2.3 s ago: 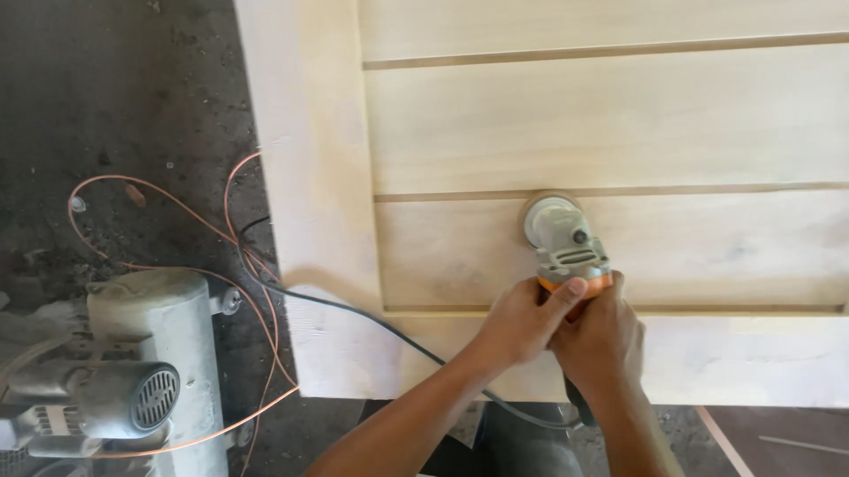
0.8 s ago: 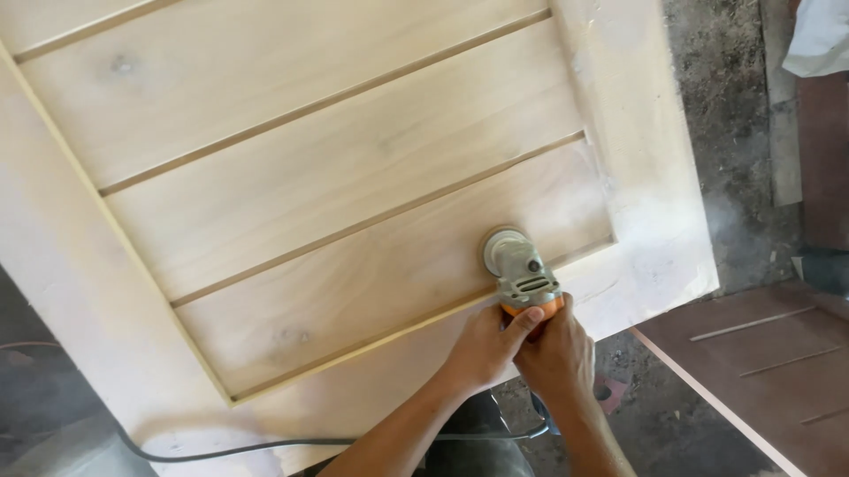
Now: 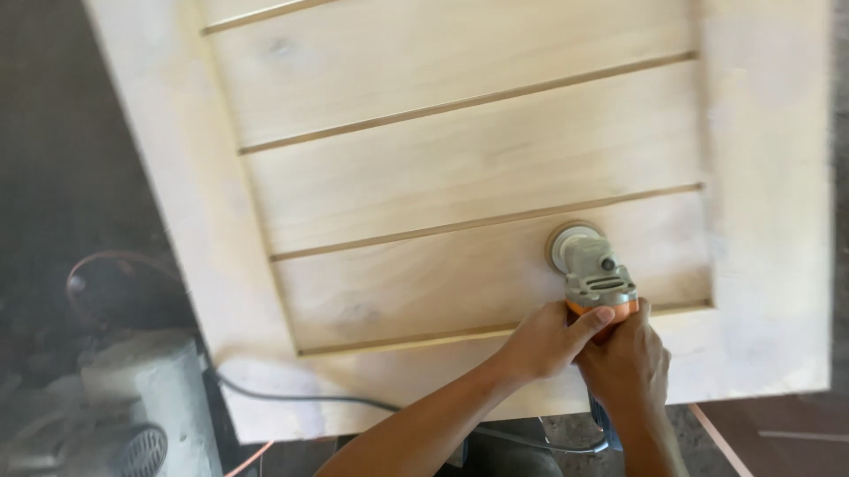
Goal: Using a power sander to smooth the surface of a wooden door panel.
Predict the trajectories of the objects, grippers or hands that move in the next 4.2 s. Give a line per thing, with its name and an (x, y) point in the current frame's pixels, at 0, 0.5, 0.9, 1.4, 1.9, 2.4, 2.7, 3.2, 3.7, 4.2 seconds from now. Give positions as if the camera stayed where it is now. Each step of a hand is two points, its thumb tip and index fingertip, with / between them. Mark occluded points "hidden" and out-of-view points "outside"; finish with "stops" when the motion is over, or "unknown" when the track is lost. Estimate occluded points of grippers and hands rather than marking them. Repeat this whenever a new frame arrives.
orange and grey power sander: (601, 298) (353, 324) (325, 321) (305, 284) (284, 206) (286, 182) (328, 221) (531, 151) (667, 192) (383, 221)
left hand: (612, 310)/(595, 327) (339, 338)/(379, 339) (297, 339)/(341, 341) (280, 294)/(329, 309) (257, 212)/(310, 238) (273, 190)/(311, 226) (316, 225)/(356, 233) (532, 144)/(555, 156) (679, 183)/(668, 220) (372, 230)/(403, 240)
right hand: (570, 324)/(618, 311) (339, 352)/(374, 324) (311, 348)/(350, 324) (288, 310)/(326, 292) (270, 236)/(306, 217) (269, 209)/(304, 190) (319, 242)/(347, 217) (516, 176)/(557, 156) (629, 220)/(677, 221) (366, 252)/(404, 228)

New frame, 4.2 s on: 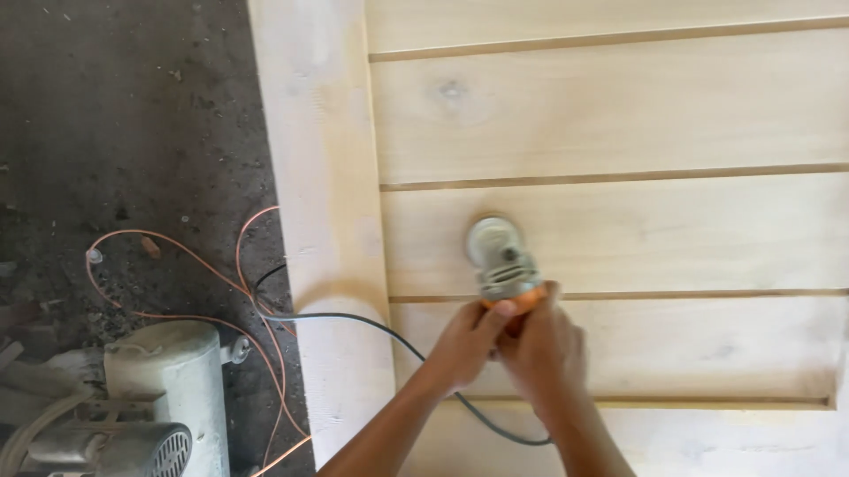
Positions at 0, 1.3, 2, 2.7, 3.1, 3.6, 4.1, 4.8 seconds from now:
orange and grey power sander: (512, 289) (796, 301) (540, 296) (625, 335) (807, 324) (847, 299) (832, 331) (762, 403)
black power cord: (371, 322) (371, 322) (371, 322) (371, 322) (371, 322) (371, 322) (371, 322) (370, 386)
left hand: (509, 302)/(522, 307) (840, 311)/(806, 322) (533, 307)/(549, 312) (630, 352)/(634, 345) (834, 337)/(790, 345) outside/(815, 333) outside/(829, 356) outside
right hand: (493, 319)/(533, 299) (757, 323)/(803, 319) (523, 321)/(562, 308) (616, 361)/(653, 336) (770, 343)/(815, 343) (808, 313)/outside (777, 352)/(829, 351) (734, 432)/(724, 391)

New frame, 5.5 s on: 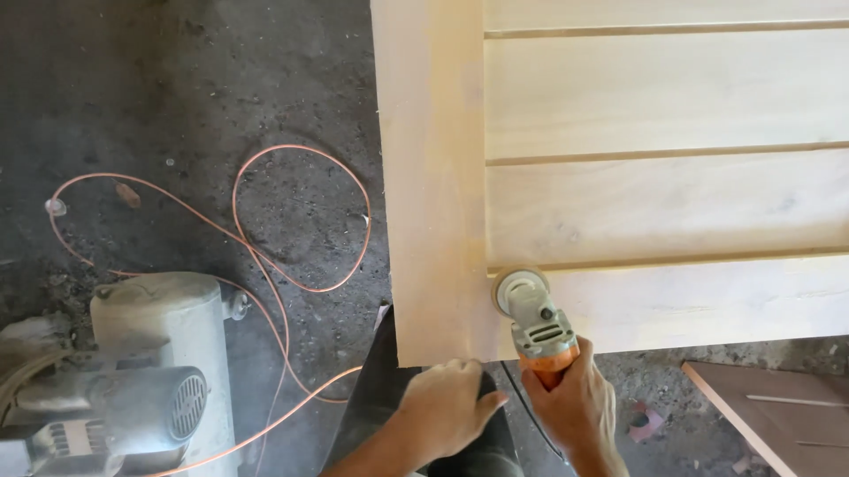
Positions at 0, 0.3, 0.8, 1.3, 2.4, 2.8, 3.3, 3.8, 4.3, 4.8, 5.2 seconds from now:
orange and grey power sander: (547, 347) (556, 345) (527, 338) (509, 345) (527, 333) (502, 349) (531, 381) (530, 385) (524, 409) (564, 398) (497, 380)
left hand: (501, 400)/(469, 378) (548, 388)/(531, 375) (526, 360)/(534, 344) (517, 371)/(522, 350) (532, 353)/(537, 347) (509, 361)/(511, 358) (534, 401)/(540, 386) (535, 411)/(544, 394) (531, 427)/(544, 407) (569, 420)/(571, 401) (512, 398)/(529, 381)
right hand: (524, 363)/(570, 341) (527, 363)/(573, 349) (506, 362)/(549, 342) (501, 364)/(536, 345) (521, 352)/(547, 343) (504, 364)/(529, 346) (524, 398)/(550, 375) (525, 405)/(551, 385) (529, 420)/(548, 394) (550, 412)/(584, 392) (506, 393)/(531, 368)

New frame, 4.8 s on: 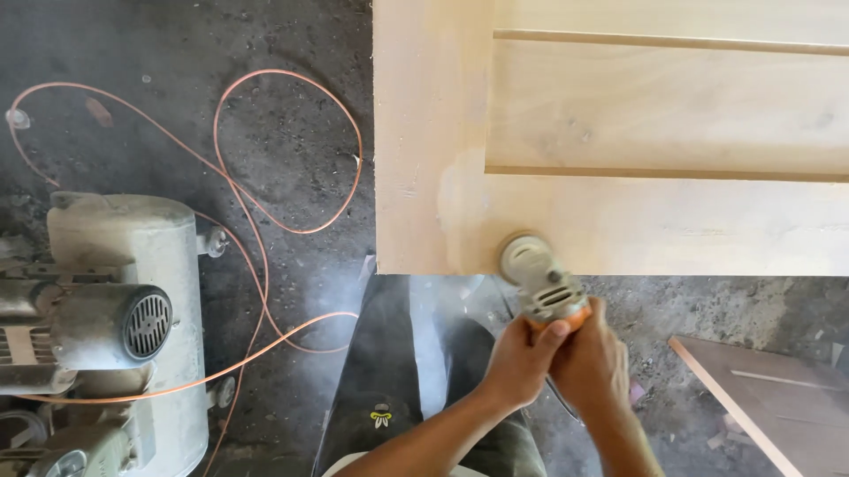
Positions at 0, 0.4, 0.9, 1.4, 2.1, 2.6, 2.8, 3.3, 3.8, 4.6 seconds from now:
orange and grey power sander: (556, 307) (484, 282) (647, 258) (621, 262) outside (698, 228) (597, 224) (611, 236) (750, 243) outside
left hand: (561, 322)/(563, 314) (499, 294)/(519, 289) (669, 267)/(658, 279) (633, 270)/(618, 268) outside/(836, 274) (732, 238)/(699, 254) (613, 231)/(603, 246) (609, 246)/(611, 238) (764, 249)/(740, 254) outside
right hand: (539, 324)/(578, 305) (493, 297)/(522, 273) (621, 270)/(654, 273) (617, 275)/(645, 263) (812, 270)/(840, 264) (680, 252)/(714, 241) (594, 251)/(628, 230) (624, 251)/(647, 236) (754, 263)/(785, 245) outside

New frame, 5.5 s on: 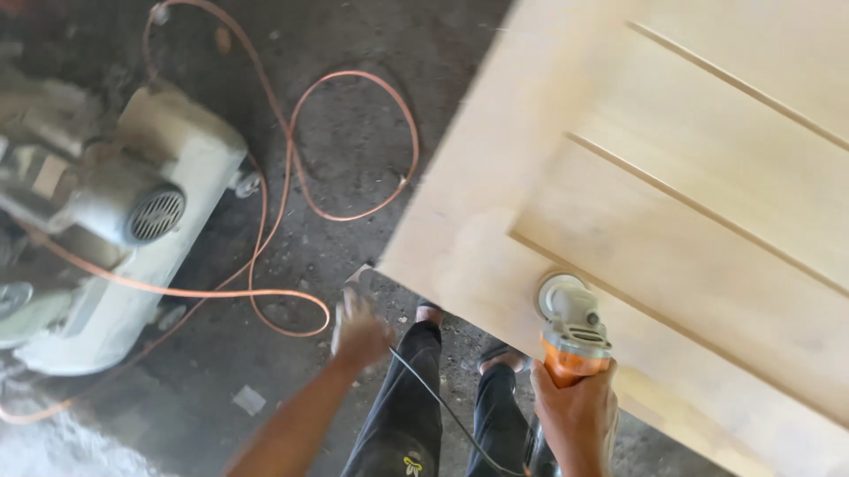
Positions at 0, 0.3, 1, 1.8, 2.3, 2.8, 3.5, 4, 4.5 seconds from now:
orange and grey power sander: (576, 352) (556, 337) (556, 357) (525, 362) (604, 412) (597, 397) (706, 451) (596, 372) (712, 421)
black power cord: (405, 364) (359, 269) (371, 296) (361, 294) (363, 284) (423, 310) (436, 290) (413, 269) (440, 272)
left hand: (395, 330)/(377, 329) (321, 242)/(316, 251) (430, 226)/(410, 240) (429, 219)/(413, 228) (437, 220)/(432, 226) (573, 301)/(544, 298) (555, 306)/(532, 312) (530, 280)/(510, 291) (571, 283)/(543, 292)
right hand: (535, 365)/(585, 364) (516, 354)/(542, 321) (532, 371)/(579, 370) (508, 381)/(550, 371) (577, 420)/(625, 426) (572, 410)/(615, 413) (664, 447)/(721, 468) (577, 383)/(620, 386) (666, 417)/(722, 434)

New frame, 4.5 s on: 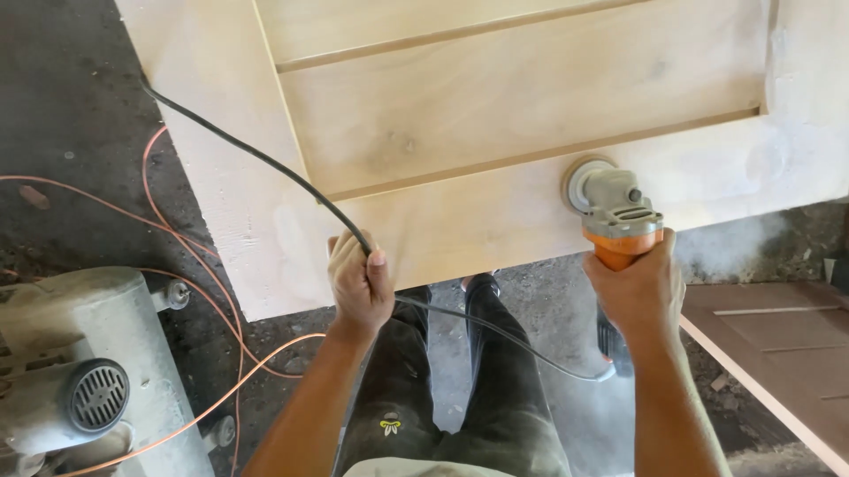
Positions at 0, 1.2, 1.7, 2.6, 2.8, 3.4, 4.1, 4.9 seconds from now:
orange and grey power sander: (622, 233) (558, 256) (687, 215) (789, 251) (757, 258) (788, 243) (653, 238) (790, 255)
black power cord: (369, 252) (320, 248) (381, 219) (349, 243) (347, 243) (351, 245) (360, 231) (357, 237)
left hand: (378, 243)/(374, 262) (231, 173)/(247, 164) (129, 97)/(129, 151) (356, 225)/(349, 234) (354, 229)/(348, 237) (355, 226)/(349, 231) (366, 220)/(359, 223) (361, 222)/(355, 223)
right hand: (583, 259)/(639, 236) (554, 284)/(587, 248) (657, 239)/(713, 217) (746, 271)/(808, 259) (737, 278)/(791, 263) (742, 262)/(803, 249) (634, 266)/(682, 241) (740, 273)/(807, 254)

